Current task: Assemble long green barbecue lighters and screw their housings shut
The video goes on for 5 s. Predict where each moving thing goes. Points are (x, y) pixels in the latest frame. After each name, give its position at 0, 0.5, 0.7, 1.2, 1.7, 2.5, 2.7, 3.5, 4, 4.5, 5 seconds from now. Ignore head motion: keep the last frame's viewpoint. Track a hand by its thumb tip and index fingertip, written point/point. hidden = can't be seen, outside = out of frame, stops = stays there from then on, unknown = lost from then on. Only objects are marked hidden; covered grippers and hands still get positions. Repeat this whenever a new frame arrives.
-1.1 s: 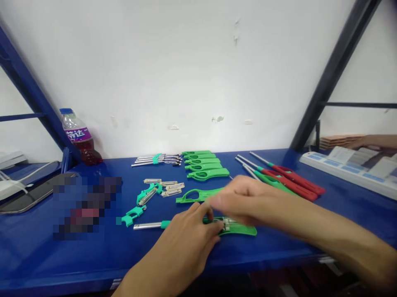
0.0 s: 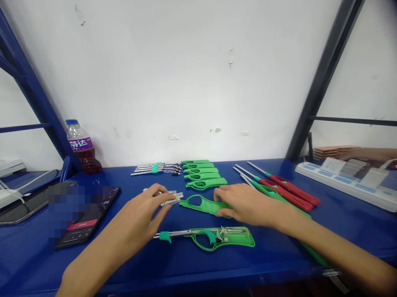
green lighter body with long metal nozzle: (208, 237) (208, 237) (208, 237) (206, 240) (204, 240) (203, 239) (203, 239) (203, 239) (208, 240) (212, 226) (212, 232)
green housing cover half: (208, 205) (212, 207) (215, 215) (220, 230) (219, 235) (217, 236) (218, 237) (219, 237) (224, 240) (227, 230) (228, 235)
left hand: (171, 201)/(179, 199) (180, 212)/(186, 214) (181, 214)/(187, 222) (187, 230)/(196, 232) (186, 232)/(193, 238) (185, 234)/(191, 240) (184, 233)/(189, 243) (184, 233)/(184, 249) (189, 233)/(193, 241) (176, 213)/(182, 213) (191, 224)/(203, 221)
right hand: (219, 213)/(218, 205) (233, 207)/(231, 208) (234, 228)/(220, 211) (227, 240)/(220, 223) (223, 244)/(217, 231) (218, 216)/(229, 232) (218, 217)/(227, 233) (221, 218)/(228, 232) (213, 258)/(218, 233) (216, 244)/(222, 228) (215, 251)/(220, 230)

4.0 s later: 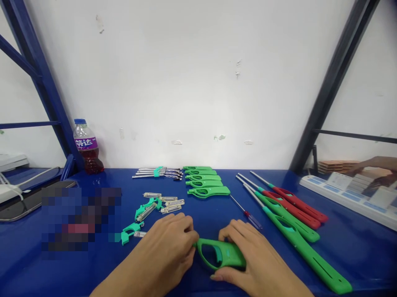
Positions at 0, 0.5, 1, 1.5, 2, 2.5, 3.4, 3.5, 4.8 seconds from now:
green lighter body with long metal nozzle: (209, 253) (214, 238) (214, 245) (217, 245) (216, 249) (209, 240) (211, 253) (210, 252) (201, 248)
green housing cover half: (227, 254) (230, 244) (231, 249) (234, 250) (233, 254) (226, 243) (225, 255) (224, 254) (218, 248)
left hand: (190, 244)/(194, 254) (178, 221)/(183, 221) (192, 234)/(205, 231) (197, 226)/(214, 226) (197, 231)/(212, 233) (186, 234)/(203, 229) (203, 259)/(207, 259) (202, 257)/(207, 256) (143, 204)/(148, 210)
right hand: (215, 274)/(221, 246) (218, 258)/(225, 241) (217, 266)/(223, 243) (217, 272)/(226, 250) (216, 277)/(223, 249) (216, 265)/(216, 234) (223, 254)/(218, 249) (222, 251)/(218, 247) (233, 231)/(229, 233)

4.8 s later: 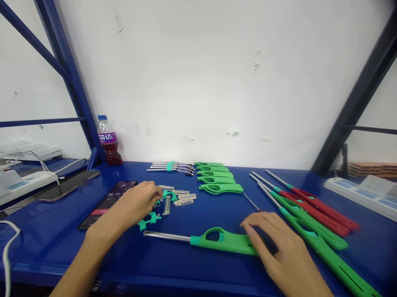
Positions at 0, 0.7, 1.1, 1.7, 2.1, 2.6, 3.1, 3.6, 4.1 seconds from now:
left hand: (158, 195)/(162, 200) (155, 204)/(154, 211) (158, 204)/(154, 213) (152, 203)/(153, 210) (156, 205)/(153, 212) (156, 203)/(154, 211) (164, 195)/(161, 204) (180, 209)/(183, 210) (210, 213)/(202, 223)
right hand: (247, 228)/(243, 229) (260, 218)/(256, 213) (262, 222)/(250, 217) (265, 227)/(249, 219) (265, 226)/(249, 219) (268, 229)/(249, 219) (275, 236)/(249, 219) (266, 226)/(249, 219) (268, 222)/(252, 217)

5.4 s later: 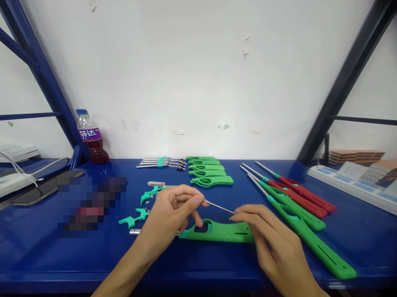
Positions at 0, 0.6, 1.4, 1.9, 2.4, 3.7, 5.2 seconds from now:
green lighter body with long metal nozzle: (203, 233) (203, 233) (203, 233) (203, 233) (203, 233) (197, 230) (180, 241)
green housing cover half: (220, 232) (220, 232) (220, 232) (220, 232) (220, 232) (205, 228) (214, 235)
small screwdriver with red and clear handle: (234, 213) (235, 213) (236, 213) (238, 214) (267, 220) (266, 210) (239, 205)
left hand: (209, 193)/(206, 204) (208, 192)/(206, 202) (210, 193)/(207, 202) (208, 201)/(207, 210) (219, 216)/(220, 226) (244, 224)/(256, 225) (220, 241)/(229, 230)
right hand: (253, 223)/(232, 221) (252, 223)/(231, 220) (256, 224)/(232, 220) (256, 222)/(234, 219) (275, 217)/(282, 217) (259, 194)/(259, 183) (243, 191)/(229, 177)

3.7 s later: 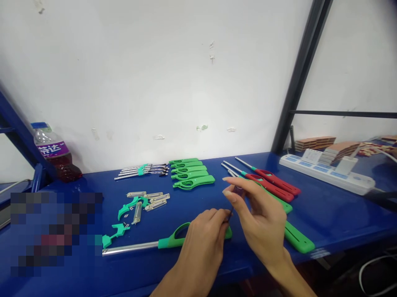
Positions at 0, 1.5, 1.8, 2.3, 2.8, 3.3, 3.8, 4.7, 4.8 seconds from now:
green lighter body with long metal nozzle: (180, 237) (162, 252) (153, 252) (151, 249) (146, 251) stops
green housing cover half: (189, 233) (198, 238) (190, 236) (188, 235) (177, 243) (175, 244) stops
small screwdriver with red and clear handle: (233, 206) (209, 205) (198, 205) (204, 205) (203, 212) (200, 212) (202, 209) stops
left hand: (223, 222)/(234, 220) (203, 243)/(211, 230) (196, 244)/(202, 231) (200, 237)/(204, 231) (201, 226)/(206, 230) stops
right hand: (228, 192)/(225, 182) (213, 192)/(198, 180) (193, 191)/(186, 189) (185, 186)/(218, 191) (187, 191)/(203, 199) (194, 196)/(206, 206) (191, 198)/(197, 199) (195, 189)/(204, 198) (191, 190)/(209, 198)

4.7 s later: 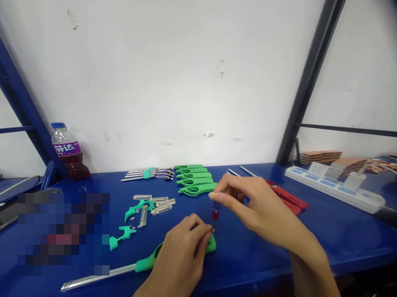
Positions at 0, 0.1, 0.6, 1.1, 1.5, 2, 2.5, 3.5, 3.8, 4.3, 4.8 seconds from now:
right hand: (208, 195)/(216, 204) (203, 196)/(221, 205) (201, 201)/(218, 208) (205, 194)/(227, 202) (205, 201)/(221, 204) (205, 203)/(215, 210) (202, 205)/(206, 201) (211, 204)/(202, 198) (207, 209)/(204, 199) (212, 202)/(205, 203) (215, 205)/(206, 206)

